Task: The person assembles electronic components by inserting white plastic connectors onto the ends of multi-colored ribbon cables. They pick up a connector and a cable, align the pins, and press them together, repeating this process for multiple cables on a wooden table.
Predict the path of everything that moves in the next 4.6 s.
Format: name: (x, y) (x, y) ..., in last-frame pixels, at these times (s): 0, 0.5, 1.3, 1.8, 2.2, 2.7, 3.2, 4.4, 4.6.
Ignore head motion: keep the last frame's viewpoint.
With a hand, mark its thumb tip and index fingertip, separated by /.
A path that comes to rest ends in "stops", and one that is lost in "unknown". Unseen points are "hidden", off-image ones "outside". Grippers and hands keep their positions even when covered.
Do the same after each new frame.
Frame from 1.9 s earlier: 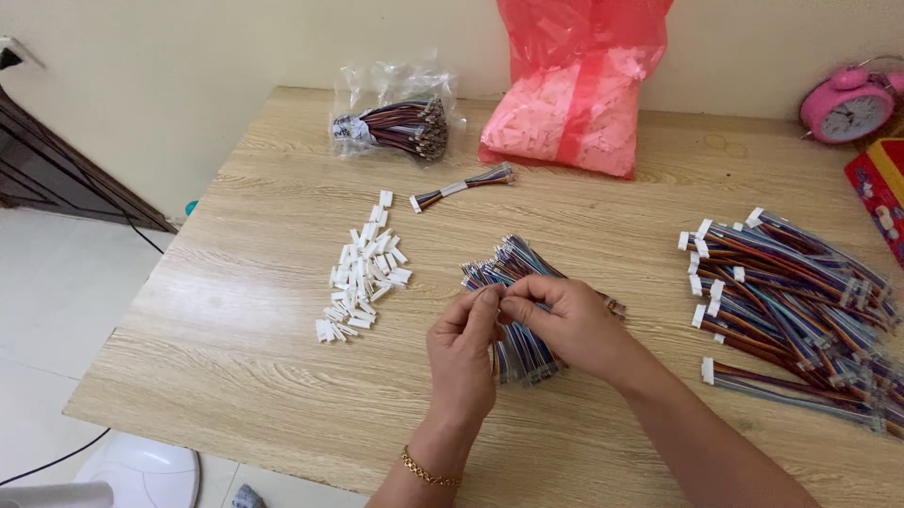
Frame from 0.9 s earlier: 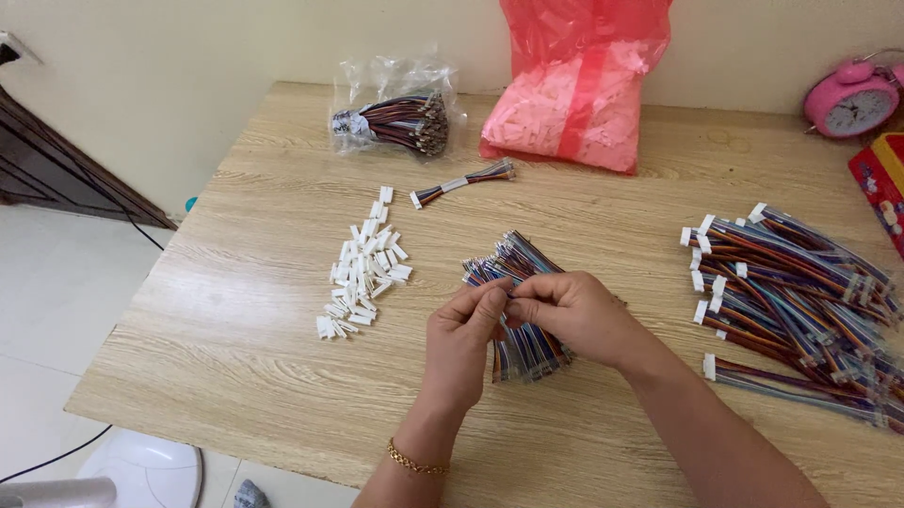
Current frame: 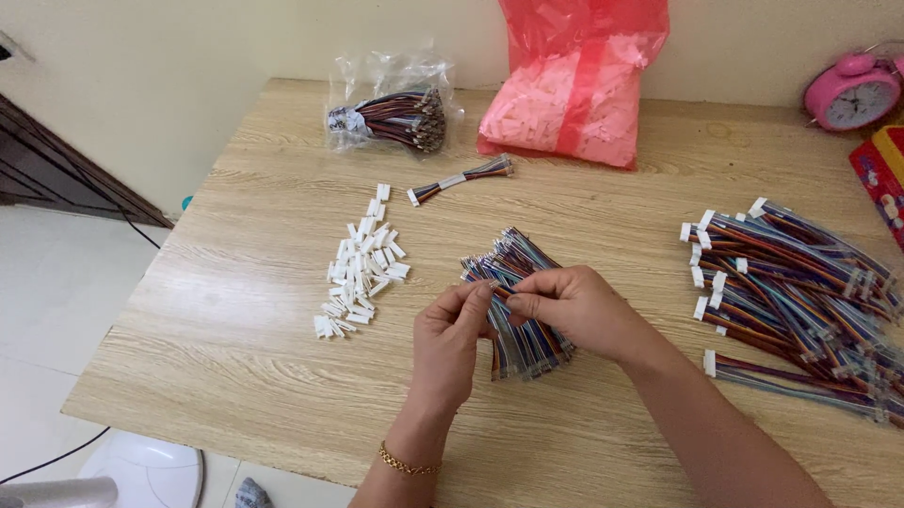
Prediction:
multi-colored ribbon cable: (552, 298) (557, 298) (560, 297) (568, 291) (526, 281) (523, 287) (531, 291) stops
white plastic connector: (323, 326) (323, 326) (323, 326) (323, 326) (323, 326) (323, 326) (323, 326) (451, 285) (451, 289)
left hand: (484, 290)/(497, 291) (490, 290)/(500, 294) (495, 288)/(503, 291) (498, 281)/(507, 280) (455, 270)/(467, 277) (450, 274)/(459, 279) (298, 331)/(283, 314) (441, 281)/(451, 264) (443, 285)/(452, 275)
right hand: (513, 302)/(508, 309) (510, 306)/(508, 317) (512, 298)/(509, 304) (515, 287)/(510, 301) (479, 286)/(475, 292) (473, 291)/(470, 294) (504, 286)/(500, 289) (483, 289)/(482, 299) (485, 291)/(488, 303)

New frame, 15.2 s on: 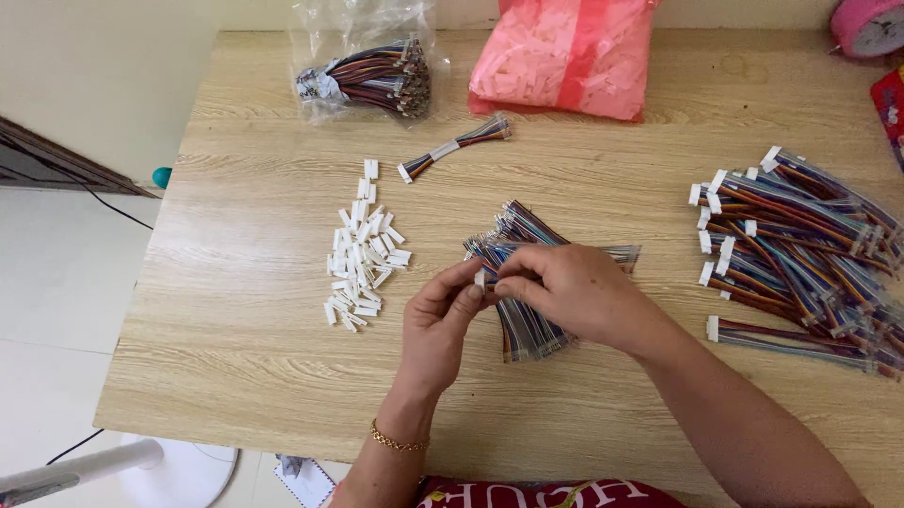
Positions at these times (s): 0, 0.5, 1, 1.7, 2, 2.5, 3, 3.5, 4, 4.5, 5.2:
multi-colored ribbon cable: (561, 270) (568, 272) (561, 273) (561, 274) (558, 272) (558, 268) (508, 241) (491, 237) (502, 257) (502, 254) (530, 275)
white plastic connector: (480, 279) (484, 280) (481, 279) (479, 276) (478, 276) (478, 277) (427, 246) hidden hidden hidden hidden
left hand: (474, 289)/(478, 263) (480, 291)/(487, 272) (478, 290)/(487, 277) (476, 287)/(485, 275) (475, 285)/(486, 276) (476, 289)/(484, 277) (425, 256)/(435, 246) (409, 247)/(410, 230) (494, 234)/(489, 226) (429, 230)/(439, 230) (473, 251)/(473, 245)
right hand: (500, 294)/(510, 287) (499, 296)/(515, 293) (500, 298)/(511, 296) (499, 295)/(503, 291) (498, 293)/(505, 290) (499, 288)/(503, 289) (538, 237)/(530, 214) (537, 215)/(528, 221) (509, 233)/(506, 244) (559, 240)/(558, 249) (496, 252)/(495, 257)

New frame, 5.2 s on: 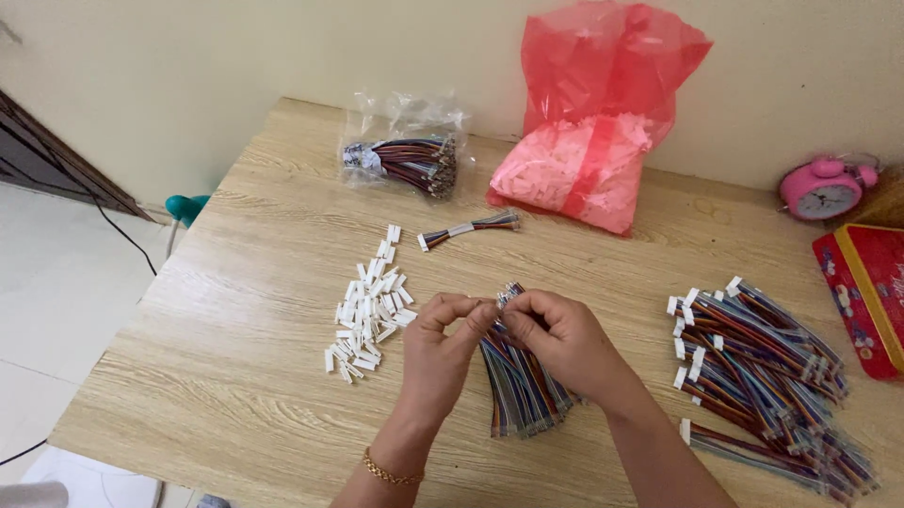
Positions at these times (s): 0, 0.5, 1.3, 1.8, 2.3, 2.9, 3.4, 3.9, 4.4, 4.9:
multi-colored ribbon cable: (537, 343) (541, 347) (539, 345) (542, 348) (550, 350) (550, 354) (547, 361) (552, 360) (557, 361) (560, 356)
white plastic connector: hidden (482, 302) (479, 301) (482, 304) (487, 311) (489, 320) (488, 334) stops
left hand: (491, 312)/(491, 308) (498, 315)/(497, 313) (496, 322)/(502, 319) (498, 327)/(502, 317) (495, 325)/(503, 331) (471, 320)/(472, 305) (484, 334)/(485, 334) (479, 330)/(484, 343) stops
right hand: (508, 317)/(505, 322) (507, 320)/(504, 323) (510, 323)/(508, 332) (510, 325)/(507, 334) (514, 335)/(516, 339) (519, 327)/(520, 331) (517, 340)/(522, 347) (516, 344)/(527, 351) (517, 344)/(525, 347) (517, 340)/(527, 340)

